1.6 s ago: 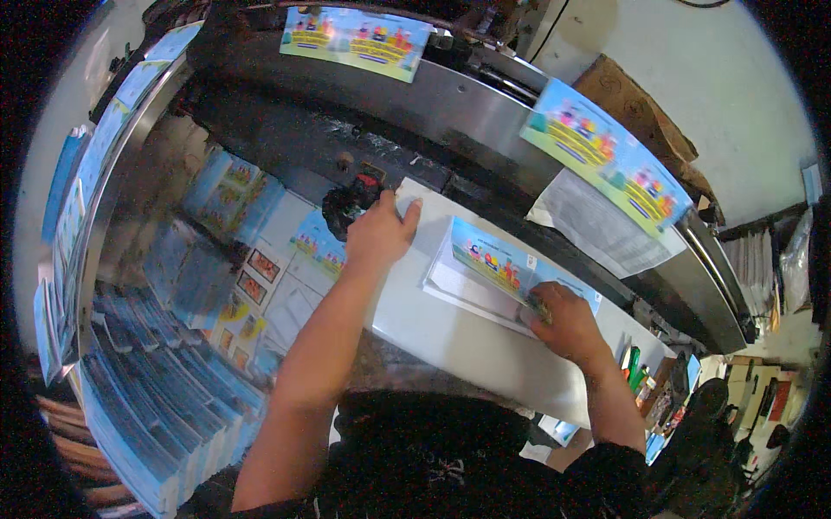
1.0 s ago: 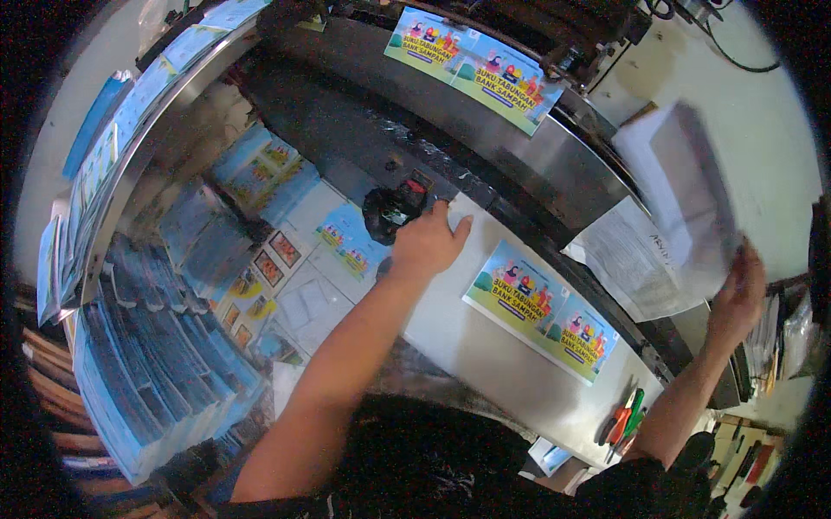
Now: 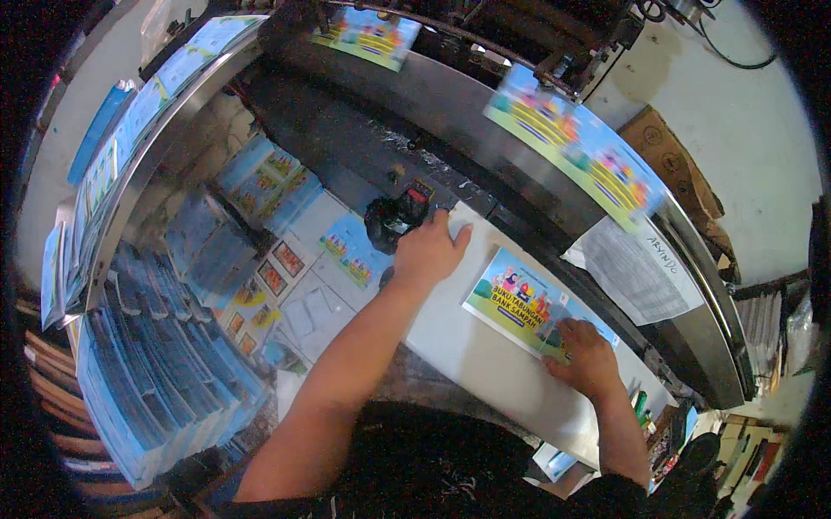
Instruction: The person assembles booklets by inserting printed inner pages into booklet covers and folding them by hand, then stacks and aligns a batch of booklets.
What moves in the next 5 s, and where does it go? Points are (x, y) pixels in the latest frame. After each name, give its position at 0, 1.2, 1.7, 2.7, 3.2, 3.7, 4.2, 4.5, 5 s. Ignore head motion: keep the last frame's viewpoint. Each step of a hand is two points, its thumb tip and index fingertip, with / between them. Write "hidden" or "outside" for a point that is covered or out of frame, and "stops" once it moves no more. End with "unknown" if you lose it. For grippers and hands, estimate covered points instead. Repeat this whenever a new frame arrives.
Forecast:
colorful printed booklet: (535, 311) (648, 218) (648, 218) (648, 218) hidden hidden hidden hidden hidden
colorful printed booklet: hidden (536, 312) (537, 310) (473, 79) stops
colorful printed booklet: hidden hidden hidden (538, 309) (538, 311) (554, 302) (473, 79) stops
right hand: (551, 362)/(561, 326) (550, 356)/(563, 317) (549, 359)/(561, 321) (544, 360)/(555, 325) (550, 363)/(555, 326) (628, 321)/(625, 296) (633, 287)/(632, 278) (566, 295)/(572, 292) (569, 292)/(576, 287)

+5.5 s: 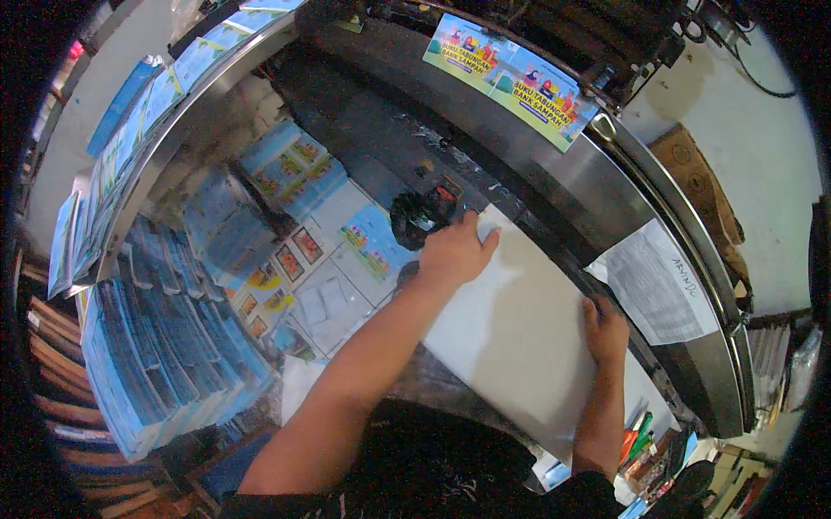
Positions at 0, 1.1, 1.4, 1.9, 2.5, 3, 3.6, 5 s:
thick stack of blue booklets: (316, 189) (316, 189) (316, 189) hidden hidden (268, 137) (268, 131) (293, 235)
left hand: (494, 232)/(468, 222) (367, 295)/(351, 286) (310, 361)/(298, 362) (274, 289)/(272, 282) (256, 188)/(260, 195) (246, 164)/(260, 159) (254, 157)/(254, 157) (228, 320)/(240, 315)
right hand: (588, 302)/(594, 300) (606, 297)/(607, 302) (605, 296)/(606, 298) (577, 271)/(587, 262) (518, 258)/(530, 249) (478, 229)/(492, 222) (474, 233)/(491, 225) (586, 235)/(598, 220)

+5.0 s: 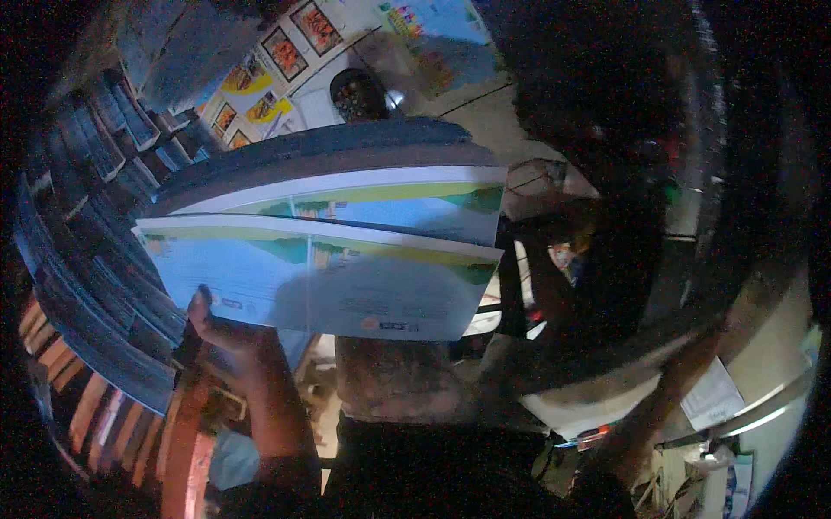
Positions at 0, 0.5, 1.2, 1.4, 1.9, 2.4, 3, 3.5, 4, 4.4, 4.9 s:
thick stack of blue booklets: (325, 240) outside outside outside outside (576, 492) (554, 515) (586, 505) (600, 506) (591, 510) (602, 499)
left hand: (196, 297)/(210, 258) (208, 419)/(200, 366) outside/(279, 506) outside/(312, 497) (599, 464)/(606, 415) (552, 403)/(549, 383) (505, 486)/(519, 456) (556, 436)/(564, 402) (551, 432)/(561, 399) (541, 438)/(550, 400) (561, 444)/(614, 460)
right hand: (709, 330)/(724, 314) (700, 291)/(683, 285) (595, 475)/(628, 428) (510, 499)/(492, 447) (537, 463)/(578, 420) (559, 434)/(585, 400) (565, 448)/(595, 407) (569, 449)/(590, 402) (567, 429)/(584, 403) (563, 423)/(585, 398) (585, 440)/(618, 425)

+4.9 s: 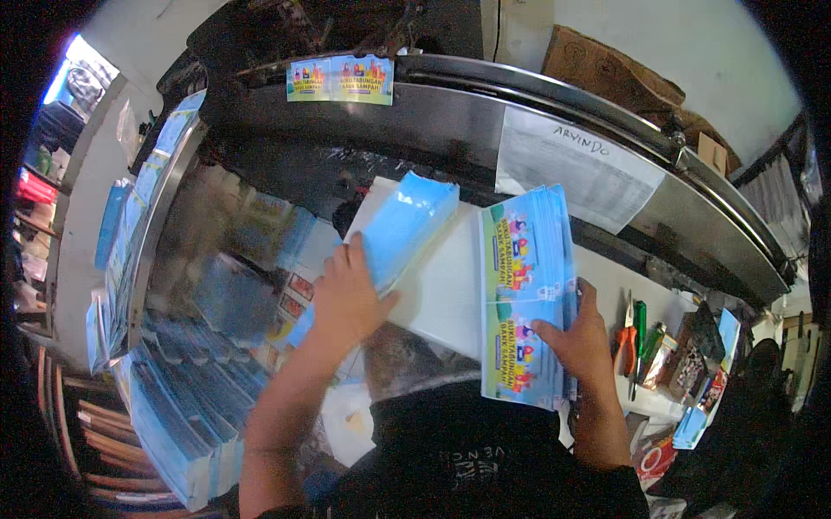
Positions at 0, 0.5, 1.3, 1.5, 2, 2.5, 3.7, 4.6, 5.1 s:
thick stack of blue booklets: (522, 296) (421, 328) (407, 297) (361, 328) (414, 288) (430, 281) (481, 282) (461, 277) (472, 272)
left hand: (386, 298)/(352, 240) (407, 352)/(421, 326) (385, 350)/(400, 348) (381, 350)/(396, 347) (422, 310)/(424, 284) (447, 286)/(394, 249) (500, 329)/(519, 245) (400, 329)/(367, 232) (412, 323)/(381, 245)
right hand: (537, 328)/(574, 286) (606, 320)/(636, 265) (529, 285)/(499, 223) (522, 262)/(488, 250) (481, 258)/(471, 198) (465, 297)/(463, 287) (527, 348)/(542, 261) (573, 344)/(606, 270) (571, 342)/(615, 296)

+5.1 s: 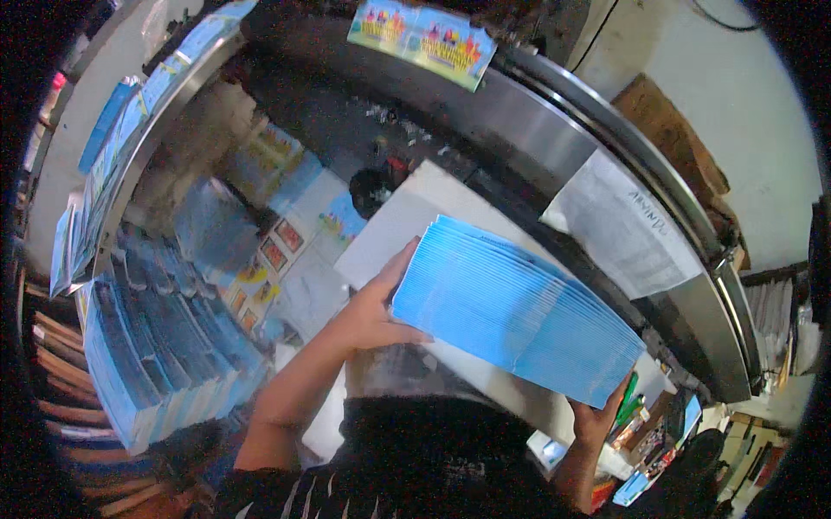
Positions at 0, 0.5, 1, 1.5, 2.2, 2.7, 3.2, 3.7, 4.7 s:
thick stack of blue booklets: (515, 309) (496, 325) (500, 330) (492, 326) (520, 323) (512, 325) stops
left hand: (429, 338)/(414, 240) (415, 379)/(419, 261) (411, 366)/(407, 263) (423, 355)/(418, 264) (474, 275)/(432, 219) (351, 392)/(337, 384) (353, 375)/(348, 375) (294, 283)/(301, 281) (376, 222)/(376, 212)
right hand: (568, 388)/(616, 356) (561, 397)/(595, 368) (558, 402)/(607, 367) (566, 403)/(606, 368) (598, 370)/(605, 357) (599, 378)/(606, 364) (588, 342)/(596, 337) (628, 386)/(658, 362) (517, 371)/(547, 335)

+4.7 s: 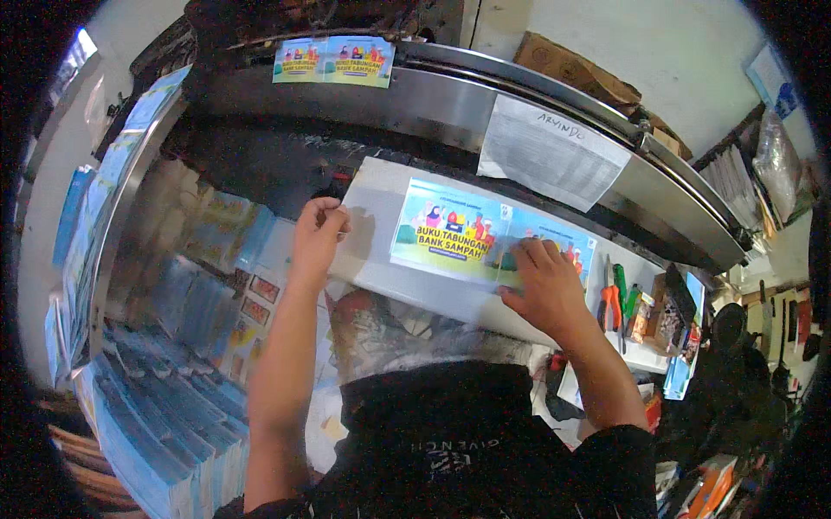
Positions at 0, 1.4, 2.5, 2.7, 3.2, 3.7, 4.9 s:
colorful printed booklet: (493, 240) (547, 16) (344, 63) (344, 63) (344, 63) (344, 63) hidden
colorful printed booklet: hidden (494, 249) (484, 230) (532, 122) (521, 93) stops
colorful printed booklet: hidden hidden hidden (493, 245) (493, 245) (489, 241) (503, 87)
left hand: (342, 209)/(339, 203) (371, 203)/(375, 173) (383, 219)/(402, 188) (415, 233)/(402, 187) (420, 240)/(407, 188) (393, 212)/(407, 184) (422, 227)/(415, 181)
right hand: (507, 290)/(519, 248) (603, 73)/(583, 40) (547, 250)/(537, 230) (610, 91)/(593, 71) (549, 176)/(539, 156) (520, 287)/(515, 241) (521, 296)/(518, 239)

